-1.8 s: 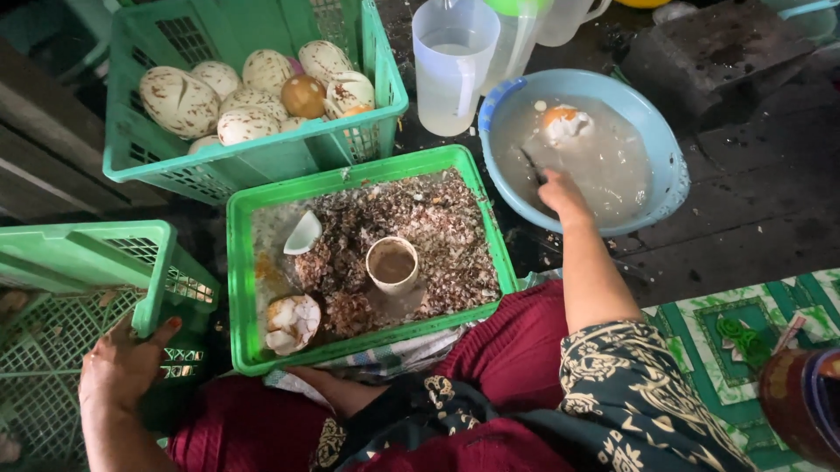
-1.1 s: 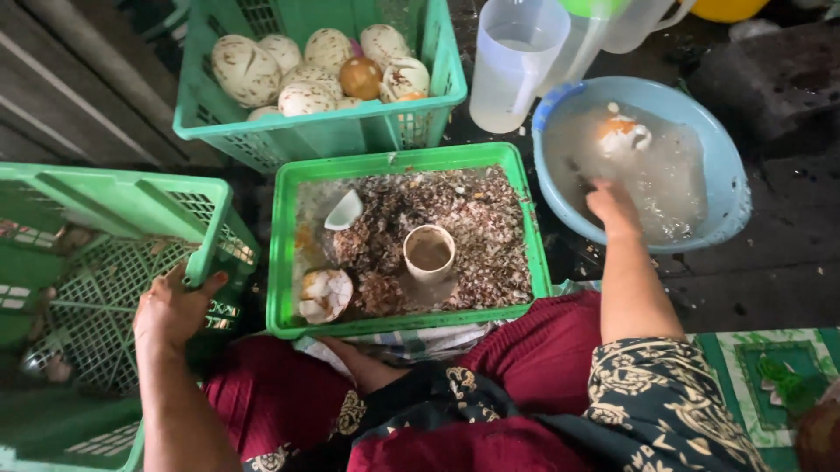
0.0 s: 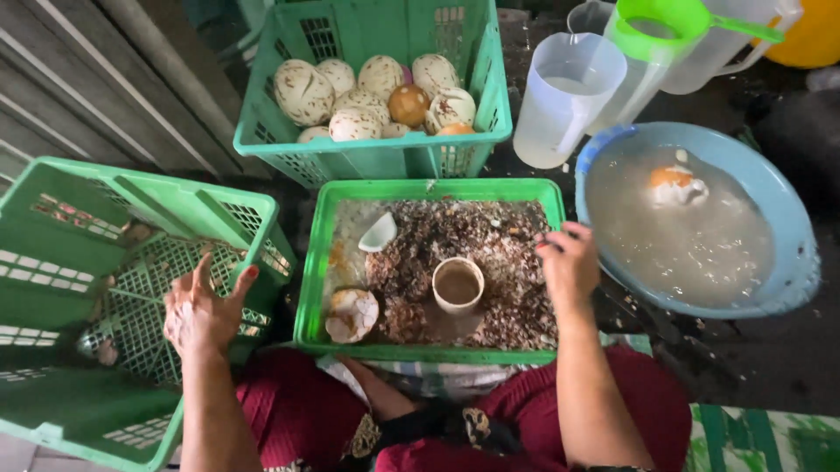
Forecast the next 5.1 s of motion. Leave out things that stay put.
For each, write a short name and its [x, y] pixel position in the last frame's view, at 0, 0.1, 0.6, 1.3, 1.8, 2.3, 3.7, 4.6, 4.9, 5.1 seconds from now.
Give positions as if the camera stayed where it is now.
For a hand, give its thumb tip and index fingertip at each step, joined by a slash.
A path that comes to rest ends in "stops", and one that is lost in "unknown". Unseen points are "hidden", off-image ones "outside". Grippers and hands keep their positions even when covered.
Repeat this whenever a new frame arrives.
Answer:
black-handled peeler: [530, 241] [512, 231] [509, 220] [510, 229] [512, 239] [453, 271] [456, 262] [465, 246] [441, 260] [467, 238]
speckled white peeled coconut: [354, 127] [354, 127] [354, 127] [354, 127] [345, 132] [385, 172] [453, 288] [465, 280] [456, 283] [468, 276]
left hand: [256, 270]/[213, 262] [259, 262]/[215, 244] [376, 102]/[374, 86] [263, 74]/[269, 75] [352, 150]/[348, 122] [382, 200]/[361, 141] [476, 309]/[444, 254] [487, 314]/[455, 250] [482, 292]/[453, 246] [492, 311]/[459, 246]
right hand: [540, 245]/[547, 239] [514, 247]/[521, 236] [512, 235]/[517, 225] [513, 244]/[516, 231] [504, 246]/[502, 234] [454, 283]/[452, 269] [460, 274]/[463, 279] [478, 242]/[469, 244] [454, 276]/[451, 260] [474, 247]/[463, 242]

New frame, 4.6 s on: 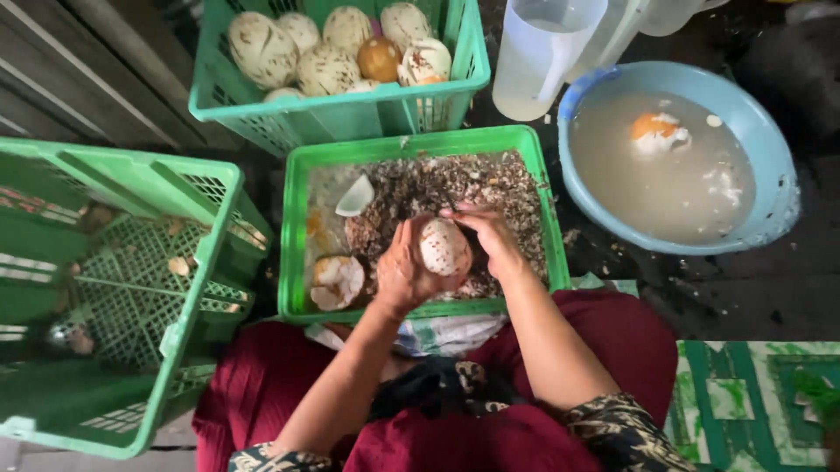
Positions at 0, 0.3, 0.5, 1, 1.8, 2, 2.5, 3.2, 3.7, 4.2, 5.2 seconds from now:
black-handled peeler: [444, 211] [417, 228] [443, 202] [477, 198] [430, 221] [455, 196] [423, 213] [450, 204] [430, 215] [483, 194] [442, 218]
speckled white peeled coconut: [441, 248] [432, 251] [444, 242] [447, 246] [438, 255] [443, 251] [438, 248] [444, 251] [441, 248] [458, 233] [442, 245]
left hand: [469, 281]/[431, 216] [464, 258]/[431, 212] [473, 277]/[436, 212] [440, 289]/[435, 196] [465, 272]/[434, 216] [471, 289]/[432, 217] [459, 270]/[439, 216] [465, 284]/[445, 221] [459, 276]/[439, 219] [477, 278]/[441, 205] [470, 274]/[434, 216]
right hand: [457, 206]/[447, 208] [431, 244]/[428, 227] [450, 211]/[439, 207] [473, 211]/[469, 205] [442, 235]/[438, 224] [461, 211]/[464, 214] [437, 230]/[435, 210] [454, 218]/[449, 212] [433, 229]/[442, 222] [477, 208]/[474, 200] [448, 233]/[453, 239]

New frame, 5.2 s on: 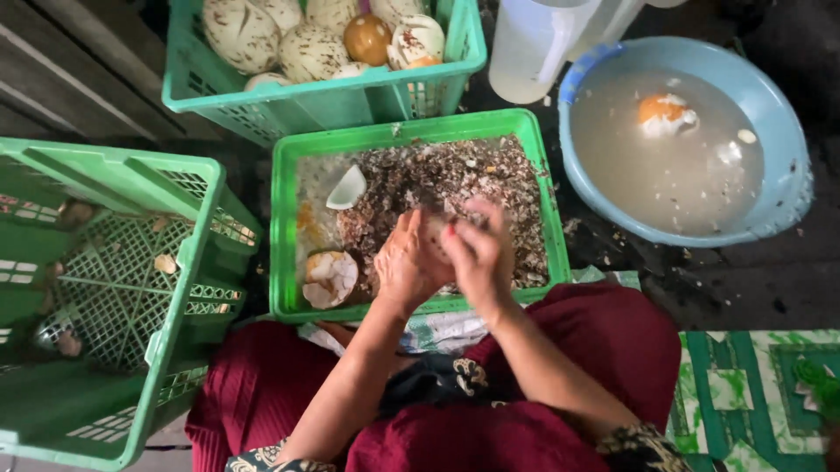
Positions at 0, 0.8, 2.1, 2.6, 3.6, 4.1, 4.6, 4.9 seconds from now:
black-handled peeler: [437, 214] [455, 194] [451, 198] [412, 217] [452, 187] [412, 221] [452, 195] [466, 201]
left hand: [466, 271]/[429, 212] [463, 280]/[438, 215] [452, 261]/[439, 215] [462, 278]/[430, 226] [462, 273]/[417, 215] [449, 275]/[418, 219] [451, 273]/[433, 220] [465, 275]/[427, 203]
right hand: [444, 230]/[448, 235] [462, 210]/[464, 208] [448, 209]/[453, 206] [423, 235]/[427, 235] [455, 205]/[449, 199] [426, 235]/[423, 219] [448, 208]/[456, 209] [463, 207]/[460, 205]

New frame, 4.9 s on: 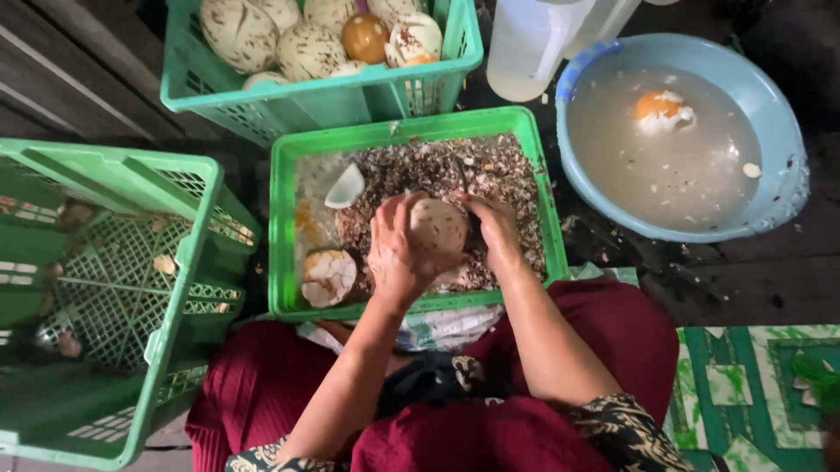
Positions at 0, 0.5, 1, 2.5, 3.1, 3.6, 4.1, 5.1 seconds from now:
black-handled peeler: [462, 189] [456, 189] [428, 186] [447, 192] [441, 196] [420, 194] [453, 185] [437, 186]
left hand: [461, 263]/[422, 190] [455, 268]/[425, 179] [457, 270]/[429, 195] [441, 279]/[433, 204] [456, 268]/[417, 196] [450, 260]/[419, 207] [452, 261]/[434, 194] [464, 249]/[440, 178]
right hand: [459, 195]/[456, 193] [453, 207]/[449, 204] [427, 202]/[431, 214] [451, 198]/[440, 195] [440, 210]/[441, 205] [428, 212]/[429, 205] [455, 209]/[452, 194] [439, 195]/[441, 200]

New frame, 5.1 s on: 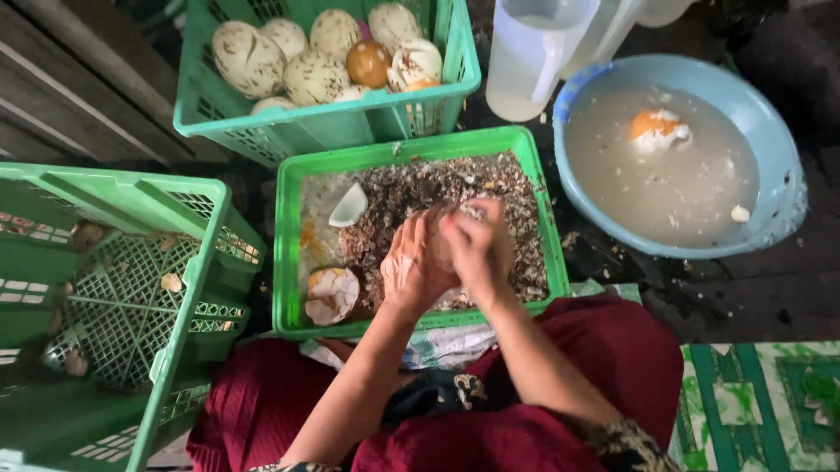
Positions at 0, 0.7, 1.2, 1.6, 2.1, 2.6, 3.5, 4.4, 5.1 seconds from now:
black-handled peeler: [440, 211] [465, 204] [460, 212] [455, 229] [447, 219] [408, 254] [428, 237] [439, 202] [473, 201]
speckled white peeled coconut: [442, 245] [443, 250] [439, 258] [426, 253] [429, 257] [437, 260] [433, 263] [444, 254] [443, 249]
left hand: [467, 271]/[443, 203] [461, 289]/[440, 216] [460, 278]/[438, 220] [426, 282]/[431, 218] [457, 297]/[425, 219] [447, 279]/[435, 233] [455, 278]/[425, 220] [455, 284]/[440, 219] [463, 282]/[438, 221]
right hand: [442, 219]/[444, 225] [461, 216]/[457, 216] [451, 220]/[455, 233] [451, 235]/[449, 234] [451, 236]/[449, 233] [420, 265]/[422, 265] [432, 251]/[434, 254] [438, 217]/[449, 217] [473, 211]/[461, 212]

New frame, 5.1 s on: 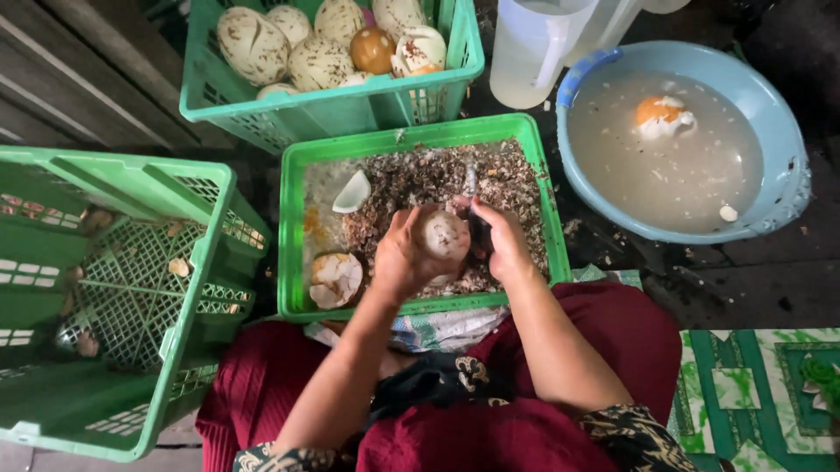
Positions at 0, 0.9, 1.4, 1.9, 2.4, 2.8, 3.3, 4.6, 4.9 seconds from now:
black-handled peeler: [471, 187] [463, 190] [403, 231] [437, 190] [458, 195] [424, 215] [466, 186] [450, 193] [456, 184]
left hand: [461, 270]/[436, 209] [470, 270]/[435, 214] [449, 245]/[423, 209] [469, 269]/[429, 210] [473, 275]/[418, 197] [464, 268]/[438, 212] [461, 278]/[418, 211] [476, 266]/[440, 197] [474, 263]/[442, 198]
right hand: [471, 198]/[460, 199] [458, 203]/[449, 199] [418, 245]/[420, 232] [438, 205]/[444, 204] [460, 201]/[456, 201] [433, 229]/[438, 233] [468, 192]/[456, 191] [454, 202]/[449, 219] [452, 198]/[456, 206]

